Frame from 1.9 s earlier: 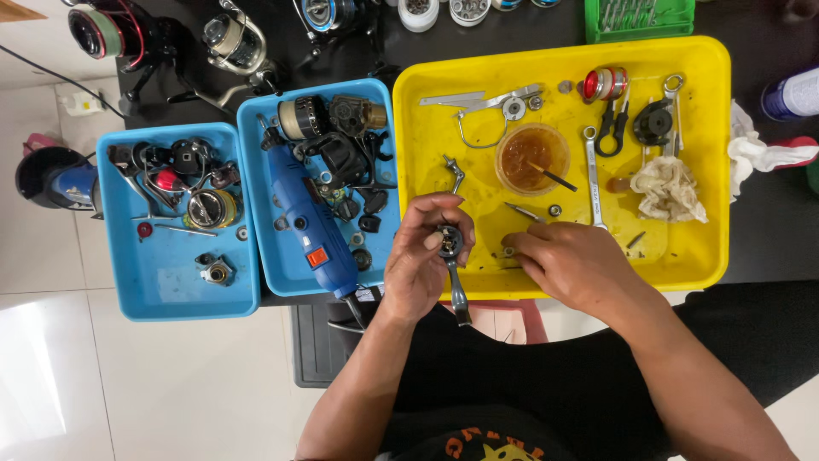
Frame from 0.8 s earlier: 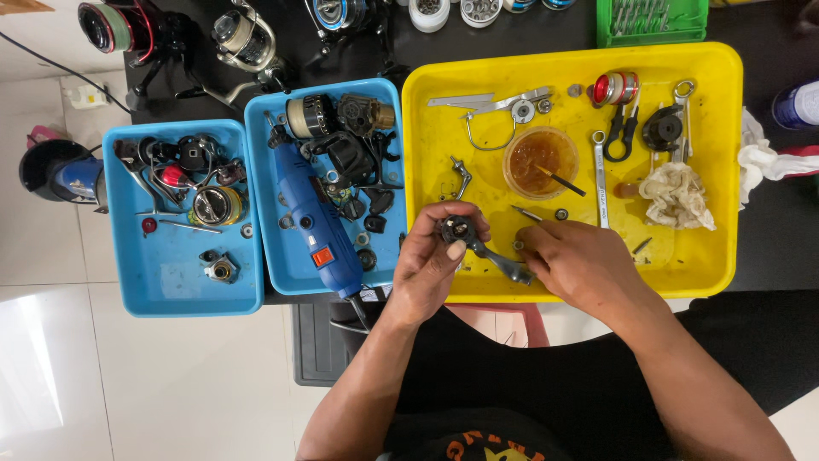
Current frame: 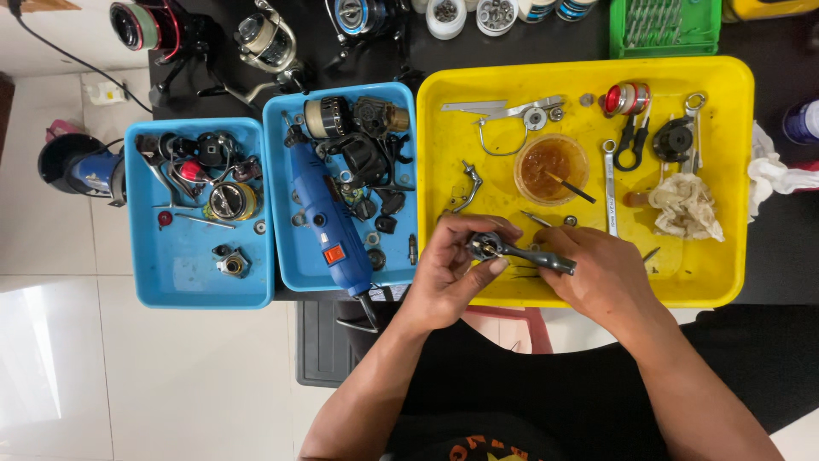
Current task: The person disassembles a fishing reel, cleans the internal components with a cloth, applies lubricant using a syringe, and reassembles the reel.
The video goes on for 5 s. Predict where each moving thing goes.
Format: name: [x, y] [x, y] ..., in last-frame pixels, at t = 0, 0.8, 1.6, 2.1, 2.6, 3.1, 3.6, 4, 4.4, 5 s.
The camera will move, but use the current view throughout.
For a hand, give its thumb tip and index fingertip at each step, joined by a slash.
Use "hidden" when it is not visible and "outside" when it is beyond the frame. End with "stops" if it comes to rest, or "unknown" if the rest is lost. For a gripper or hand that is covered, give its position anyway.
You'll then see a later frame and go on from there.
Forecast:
dark grey fishing reel body: [499, 248] [501, 255] [503, 254] [504, 254] [503, 253] [502, 255] [505, 256] [505, 258] [506, 261] [507, 264]
small silver ratchet ring: hidden hidden [563, 255] [566, 257] [550, 256] [533, 254] [519, 257] [515, 257] [514, 261] [513, 264]
left hand: [504, 266]/[492, 227] [503, 272]/[493, 242] [512, 273]/[501, 239] [516, 273]/[502, 237] [517, 274]/[503, 238] [517, 273]/[506, 239] [518, 274]/[507, 240] [520, 276]/[510, 242] stops
right hand: [537, 262]/[542, 246] [587, 271]/[583, 244] [561, 262]/[568, 247] [565, 270]/[573, 249] [554, 268]/[560, 247] [535, 268]/[542, 247] [524, 266]/[529, 249] [525, 267]/[527, 250] [525, 273]/[525, 250] [524, 275]/[527, 256]

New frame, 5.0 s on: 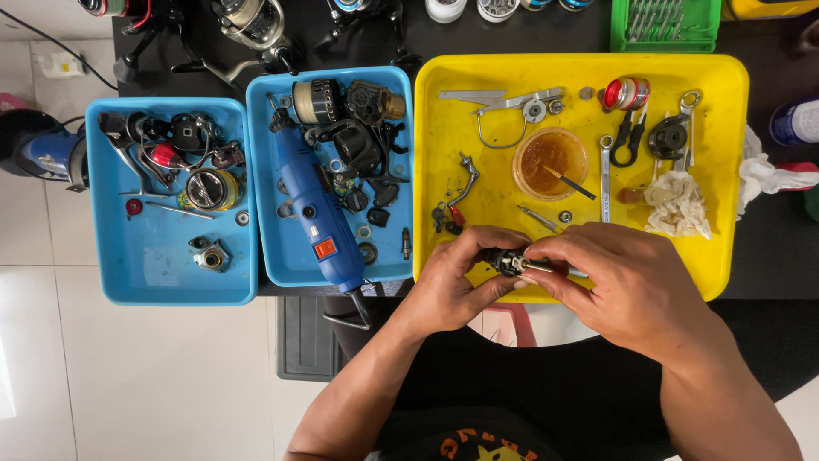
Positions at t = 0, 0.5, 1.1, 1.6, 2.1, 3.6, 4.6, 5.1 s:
dark grey fishing reel body: [509, 262] [510, 267] [504, 286] [524, 297] [526, 310] [532, 314] stops
small silver ratchet ring: [516, 262] [517, 267] [509, 273] [526, 283] [539, 298] [543, 306] [541, 310] [541, 315]
left hand: [518, 280]/[515, 245] [512, 283]/[513, 247] [501, 292]/[508, 253] [513, 297]/[531, 271] [526, 312]/[537, 253] [535, 314]/[548, 235] [537, 323]/[557, 240] [534, 328]/[563, 240]
right hand: [527, 275]/[531, 255] [524, 292]/[529, 261] [529, 285]/[532, 264] [543, 297]/[548, 278] [553, 312]/[543, 278] [551, 314]/[544, 291] [552, 311]/[553, 292] [549, 312]/[552, 298]

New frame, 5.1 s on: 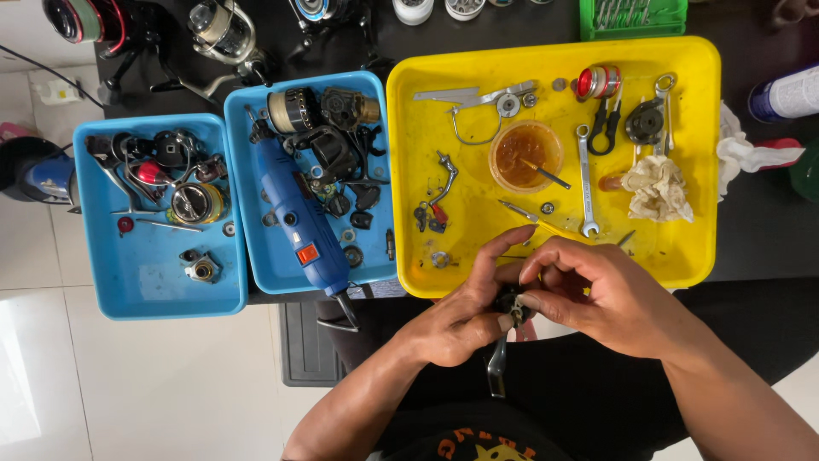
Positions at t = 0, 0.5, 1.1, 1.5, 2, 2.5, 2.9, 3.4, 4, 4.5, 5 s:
dark grey fishing reel body: [507, 311] [509, 308] [527, 278] [554, 273] [562, 292] [455, 224] [447, 205] [447, 207] [436, 217] [434, 220] [491, 255]
small silver ratchet ring: [517, 307] [519, 299] [516, 273] [544, 281] [550, 302] [456, 239] [451, 222] [454, 223] [441, 235] [438, 235] [494, 274]
black-handled small pliers: [605, 122] [605, 122] [605, 122] [605, 122] [605, 122] [605, 122] [605, 122] [605, 122] [602, 131] [669, 111] [610, 286]
left hand: [507, 320]/[530, 231] [515, 311]/[528, 227] [531, 299]/[508, 267] [542, 323]/[543, 256] [533, 300]/[568, 270] [445, 243]/[465, 206] [450, 228]/[444, 189] [451, 231]/[443, 191] [433, 243]/[439, 191] [426, 243]/[441, 190] [477, 292]/[503, 223]
right hand: [525, 304]/[528, 290] [537, 294]/[535, 281] [585, 328]/[582, 276] [616, 252]/[599, 227] [594, 234]/[570, 211] [582, 232]/[578, 209] [609, 216]/[607, 201] [637, 179]/[643, 176] [586, 117]/[643, 128] [662, 108]/[685, 106] [597, 314]/[598, 258]

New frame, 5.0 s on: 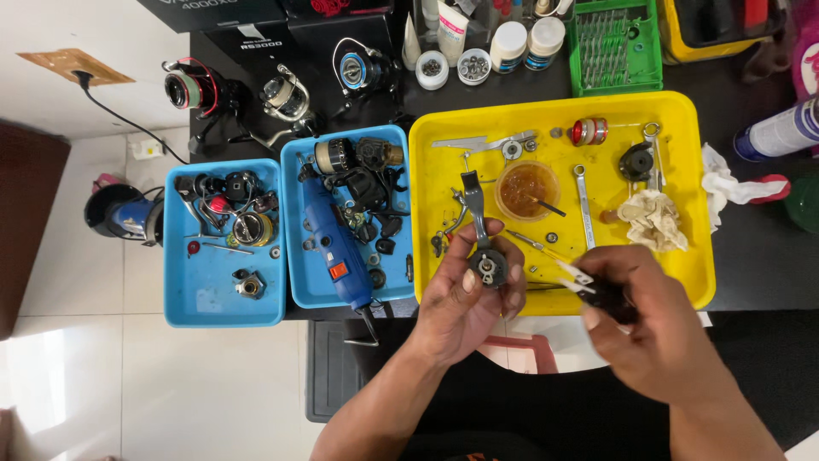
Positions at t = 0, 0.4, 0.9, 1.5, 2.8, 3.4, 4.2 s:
dark grey fishing reel body: [485, 254] [508, 266] [506, 264] [497, 266] stops
small silver ratchet ring: [488, 269] [513, 282] [522, 283] [512, 283] [503, 285] [504, 287] [499, 282]
black-handled small pliers: [599, 292] [581, 308] [567, 299] [555, 298] [547, 299] [545, 304] [538, 304]
left hand: [472, 279]/[497, 230] [502, 295]/[518, 240] [517, 298]/[514, 240] [507, 296]/[506, 240] [512, 310]/[500, 242] [509, 308]/[497, 246] [492, 304]/[503, 247]
right hand: [584, 312]/[586, 267] [566, 320]/[571, 289] [563, 311]/[571, 286] [559, 313]/[568, 293] [551, 311]/[561, 294] [548, 316]/[555, 300] [545, 315]/[553, 303]

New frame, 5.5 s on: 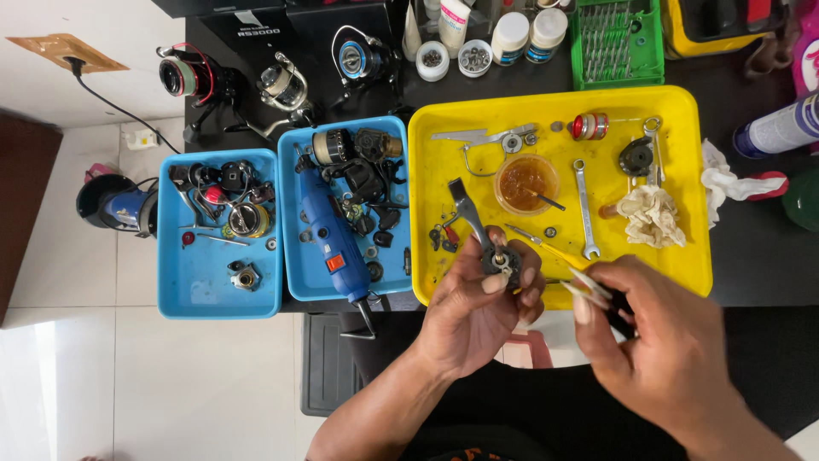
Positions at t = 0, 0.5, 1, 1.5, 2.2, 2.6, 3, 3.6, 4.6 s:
dark grey fishing reel body: [493, 254] [496, 267] [487, 273] [493, 284] stops
small silver ratchet ring: [500, 261] [504, 278] [494, 286] [507, 299] [500, 296] [500, 304] [504, 307] [502, 302] [506, 299]
black-handled small pliers: [607, 301] [555, 335] [579, 333] [590, 321] [589, 315] [559, 324] [558, 323] [546, 317] [549, 313]
left hand: [502, 282]/[500, 248] [514, 297]/[501, 260] [505, 306]/[494, 267] [517, 314]/[499, 277] [513, 313]/[496, 273] [511, 322]/[495, 276] [516, 325]/[496, 279] [512, 320]/[493, 277] [516, 315]/[494, 274]
right hand: [584, 302]/[590, 285] [523, 307]/[536, 296] [534, 320]/[538, 298] [536, 314]/[533, 298] [541, 326]/[549, 287] [539, 342]/[546, 331] [535, 338]/[545, 339] [541, 323]/[548, 321] [546, 318]/[551, 312]

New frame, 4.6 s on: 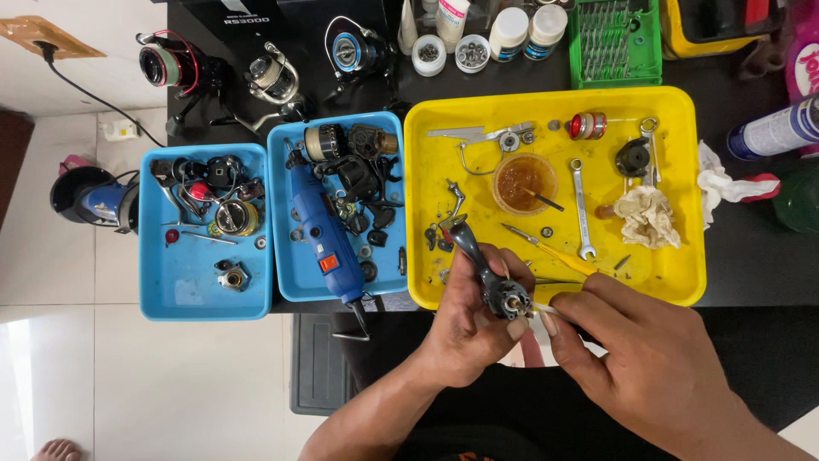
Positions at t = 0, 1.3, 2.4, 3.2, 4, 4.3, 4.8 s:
dark grey fishing reel body: [498, 288] [486, 285] [485, 281] [489, 278] stops
small silver ratchet ring: [513, 305] [499, 301] [500, 294] [502, 291] [510, 286] [511, 284] [508, 290]
black-handled small pliers: [555, 318] [540, 313] [537, 307] [538, 306] [541, 300] [543, 296] [539, 305]
left hand: [524, 321]/[500, 279] [514, 314]/[490, 276] [513, 309]/[487, 271] [515, 305]/[496, 270] [516, 303]/[500, 271] [511, 302]/[501, 272] [503, 305]/[505, 275]
right hand: [552, 323]/[557, 317] [536, 312]/[550, 318] [531, 305]/[547, 315] [537, 303]/[562, 326] [547, 302]/[562, 304] [549, 301]/[566, 300] [543, 307]/[558, 315]

